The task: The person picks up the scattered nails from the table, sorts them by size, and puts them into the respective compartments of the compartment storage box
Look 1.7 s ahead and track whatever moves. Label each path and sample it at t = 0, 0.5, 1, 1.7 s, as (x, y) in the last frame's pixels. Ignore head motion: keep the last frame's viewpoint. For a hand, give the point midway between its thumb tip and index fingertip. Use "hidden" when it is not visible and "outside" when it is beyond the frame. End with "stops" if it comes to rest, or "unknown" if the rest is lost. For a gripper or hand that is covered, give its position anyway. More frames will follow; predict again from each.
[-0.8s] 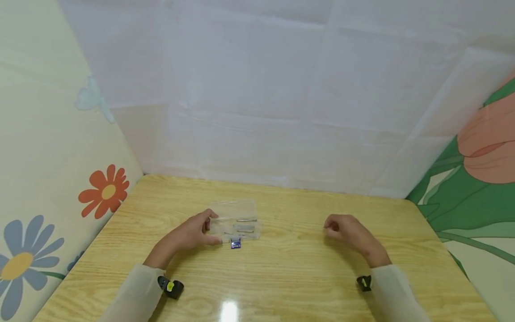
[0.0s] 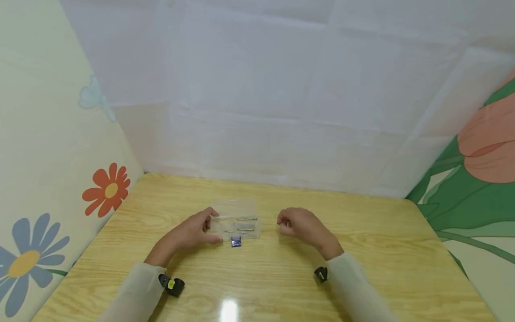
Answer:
small metal nail: (278, 224) (248, 225) (231, 227) hidden
right hand: (271, 225) (244, 225) (227, 225) unknown

